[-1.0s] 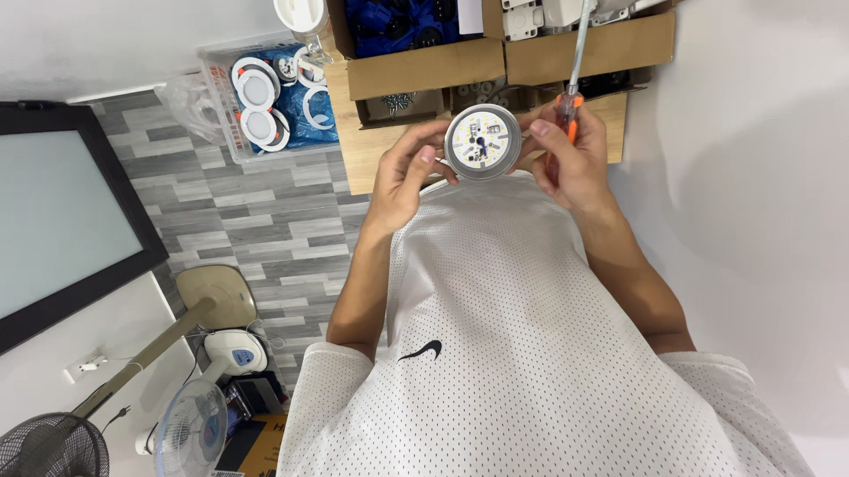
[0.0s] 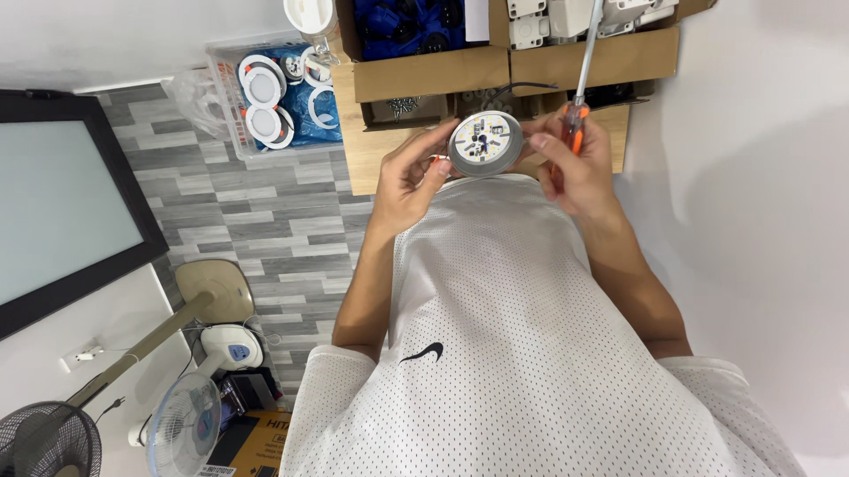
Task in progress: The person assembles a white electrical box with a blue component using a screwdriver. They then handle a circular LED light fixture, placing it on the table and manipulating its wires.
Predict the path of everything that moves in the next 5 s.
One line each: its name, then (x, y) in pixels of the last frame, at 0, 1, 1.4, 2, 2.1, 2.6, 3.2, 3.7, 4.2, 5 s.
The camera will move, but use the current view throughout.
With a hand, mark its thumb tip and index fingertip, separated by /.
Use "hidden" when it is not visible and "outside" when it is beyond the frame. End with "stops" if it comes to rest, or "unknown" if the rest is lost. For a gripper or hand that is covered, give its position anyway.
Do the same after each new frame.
round grey LED light body: (484, 142) (509, 140) (513, 133) (525, 130) (525, 127) (478, 118) (407, 19) (411, 40) stops
orange-handled screwdriver: (584, 77) (613, 84) (611, 66) (627, 51) (631, 45) (582, 46) (498, 158) (510, 159) (520, 137) (537, 136)
white plastic trim ring: hidden (436, 152) (436, 152) (436, 152) (436, 152) (436, 152) (436, 152) (436, 152) (438, 150) (482, 145)
white diffuser disc: hidden (436, 153) (436, 153) (436, 153) (436, 153) (436, 153) (436, 153) (436, 153) (437, 149) (481, 144)
left hand: (448, 160)/(453, 122) (499, 183)/(492, 130) (510, 161)/(500, 112) (531, 142)/(529, 97) (529, 138)/(525, 94) (471, 127)/(457, 94) (376, 26)/(375, 23) (420, 140)/(419, 127) (443, 172)/(443, 137) (493, 165)/(487, 127)
right hand: (535, 135)/(552, 140) (547, 147)/(572, 148) (553, 133)/(578, 135) (562, 122)/(590, 119) (561, 116)/(589, 116) (557, 105)/(557, 115) (510, 182)/(518, 183) (524, 179)/(531, 172) (529, 150)/(536, 138) (492, 133)/(484, 139)

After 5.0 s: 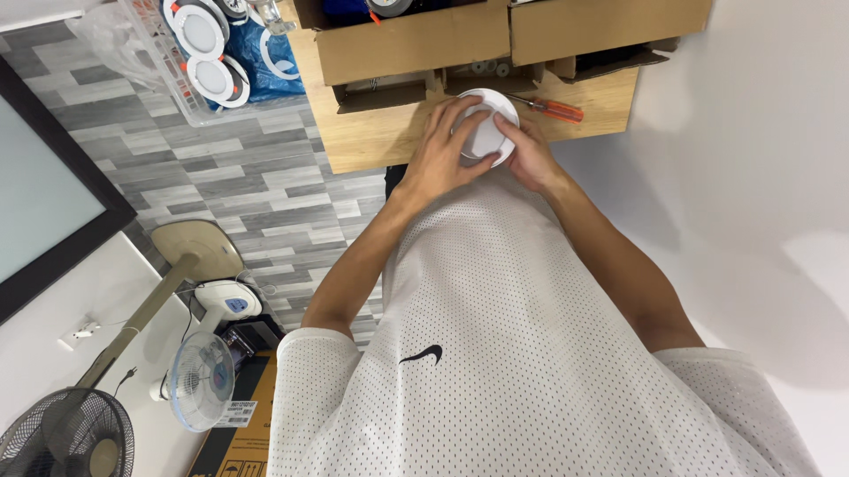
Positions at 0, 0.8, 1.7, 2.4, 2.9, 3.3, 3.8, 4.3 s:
white plastic trim ring: (483, 129) (543, 125) (540, 116) (589, 130) (596, 132) (595, 125) (607, 122) (683, 32)
white diffuser disc: (483, 129) (493, 110) hidden hidden hidden hidden hidden hidden
left hand: (497, 155)/(491, 113) (484, 114)/(484, 89) (518, 128)/(522, 87) (542, 138)/(577, 167) (557, 147)/(573, 175) (559, 149)/(553, 116) (575, 144)/(576, 121) (584, 109)/(587, 83)
right hand: (494, 111)/(483, 115) (571, 107)/(537, 114) (567, 101)/(548, 104) (630, 135)/(636, 116) (651, 131)/(654, 136) (654, 121)/(658, 112) (655, 111)/(665, 102) (707, 40)/(714, 35)

